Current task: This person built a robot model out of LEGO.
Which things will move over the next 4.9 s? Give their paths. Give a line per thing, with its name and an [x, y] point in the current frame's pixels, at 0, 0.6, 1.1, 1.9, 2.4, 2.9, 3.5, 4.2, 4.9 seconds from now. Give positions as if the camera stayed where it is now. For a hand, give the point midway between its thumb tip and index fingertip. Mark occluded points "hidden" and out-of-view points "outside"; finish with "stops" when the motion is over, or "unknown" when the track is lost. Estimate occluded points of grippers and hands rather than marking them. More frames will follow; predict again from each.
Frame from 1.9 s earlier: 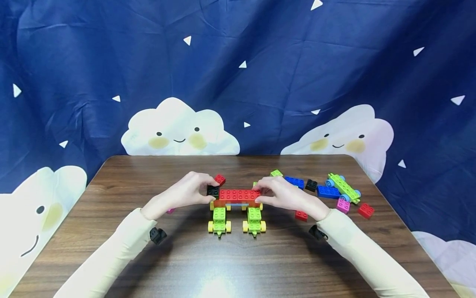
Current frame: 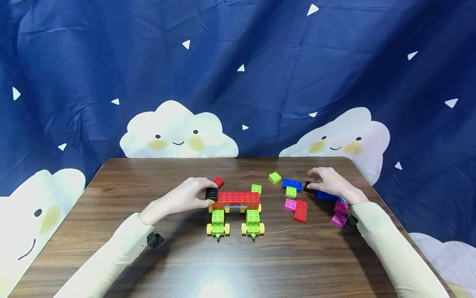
black square brick: [309, 187] [310, 187] [304, 179] [274, 188] [264, 193] [261, 194] stops
right hand: [313, 181] [314, 186] [309, 179] [278, 188] [269, 194] [265, 195] [263, 195] stops

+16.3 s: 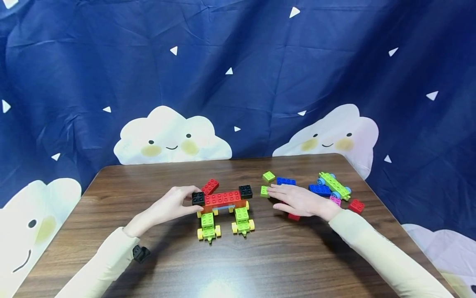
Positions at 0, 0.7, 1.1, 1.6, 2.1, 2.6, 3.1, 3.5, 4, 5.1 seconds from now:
lime green square brick: [265, 191] [267, 194] [268, 196] [265, 182] [248, 173] [227, 184] [216, 192] [214, 195] stops
right hand: [276, 200] [273, 194] [272, 194] [269, 181] [253, 173] [231, 183] [220, 193] [219, 195] stops

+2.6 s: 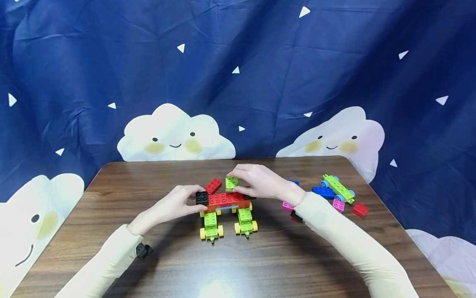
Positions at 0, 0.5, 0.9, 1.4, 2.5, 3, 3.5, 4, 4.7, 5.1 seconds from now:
lime green square brick: [231, 184] [220, 192] [219, 195] stops
right hand: [236, 184] [224, 193] [223, 195] [224, 195] [224, 197] [225, 197] [234, 180] [265, 166] [274, 176] [274, 178]

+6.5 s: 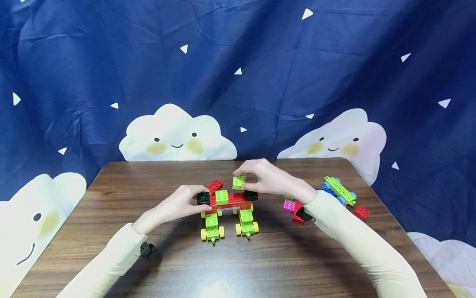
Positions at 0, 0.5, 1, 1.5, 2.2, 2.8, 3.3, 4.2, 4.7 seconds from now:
lime green square brick: [239, 181] [233, 194] stops
right hand: [244, 182] [237, 194] [235, 195] [235, 195] [234, 196] [231, 197] [229, 197] [232, 196] [235, 196]

